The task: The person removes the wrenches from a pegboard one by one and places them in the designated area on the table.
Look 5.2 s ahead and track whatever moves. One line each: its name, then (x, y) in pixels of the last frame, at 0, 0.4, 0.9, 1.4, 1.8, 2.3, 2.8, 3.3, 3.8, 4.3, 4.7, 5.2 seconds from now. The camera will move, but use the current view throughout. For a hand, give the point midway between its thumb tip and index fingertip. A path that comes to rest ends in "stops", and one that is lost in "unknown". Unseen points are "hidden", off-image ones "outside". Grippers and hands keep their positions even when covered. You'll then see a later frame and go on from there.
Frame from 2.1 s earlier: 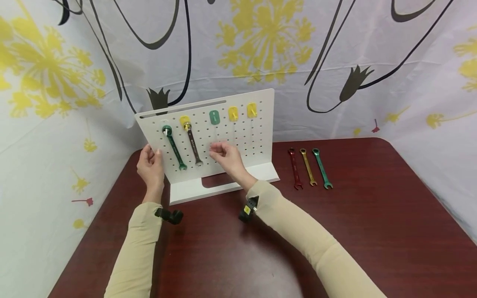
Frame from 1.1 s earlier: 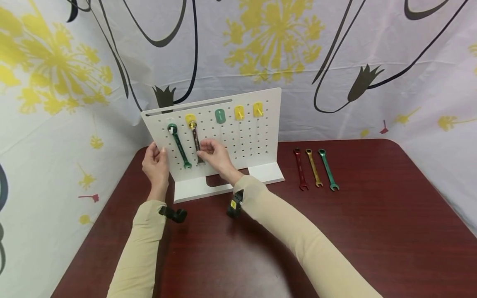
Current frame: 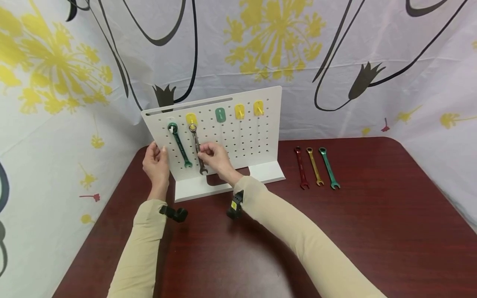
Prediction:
silver wrench: (198, 149) (201, 151) (203, 155) (203, 157) (203, 155) (207, 157) (214, 158) (228, 161) (244, 162) (265, 161) (290, 160) (318, 161)
right hand: (203, 153) (206, 155) (209, 159) (209, 160) (208, 158) (212, 159) (219, 161) (234, 163) (250, 165) (271, 164) (295, 162) (323, 160)

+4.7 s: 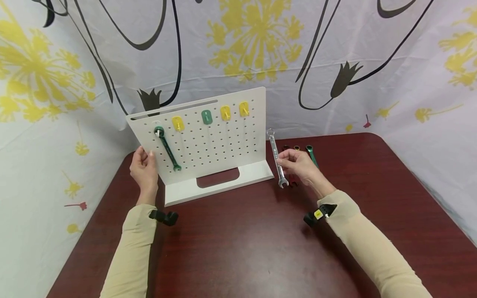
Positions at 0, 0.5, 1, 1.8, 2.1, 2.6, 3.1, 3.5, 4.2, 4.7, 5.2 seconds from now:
silver wrench: (277, 158) (304, 158) (322, 157) (333, 162) (332, 163) stops
right hand: (282, 160) (309, 157) (326, 158) (336, 163) (335, 164) (335, 165) (335, 165) (335, 166) (336, 166) (337, 161) (324, 148)

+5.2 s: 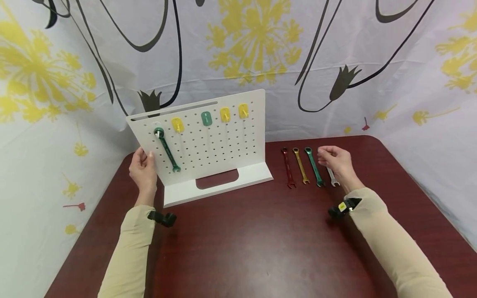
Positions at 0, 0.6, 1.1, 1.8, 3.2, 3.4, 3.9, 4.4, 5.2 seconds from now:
right hand: (323, 150) (274, 147) (240, 152) (197, 156) (176, 154) (174, 154) (172, 154) (171, 156) (174, 160)

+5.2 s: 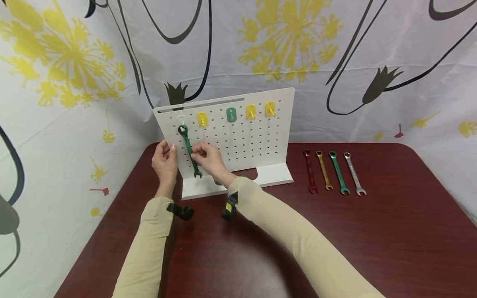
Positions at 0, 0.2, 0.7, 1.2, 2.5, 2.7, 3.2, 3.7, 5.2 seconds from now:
large green wrench: (190, 151) (191, 153) (192, 157) (193, 159) (220, 157) (230, 157) (265, 156) (302, 158) (372, 168)
right hand: (196, 155) (196, 156) (197, 159) (197, 160) (224, 159) (235, 159) (270, 158) (307, 159) (377, 168)

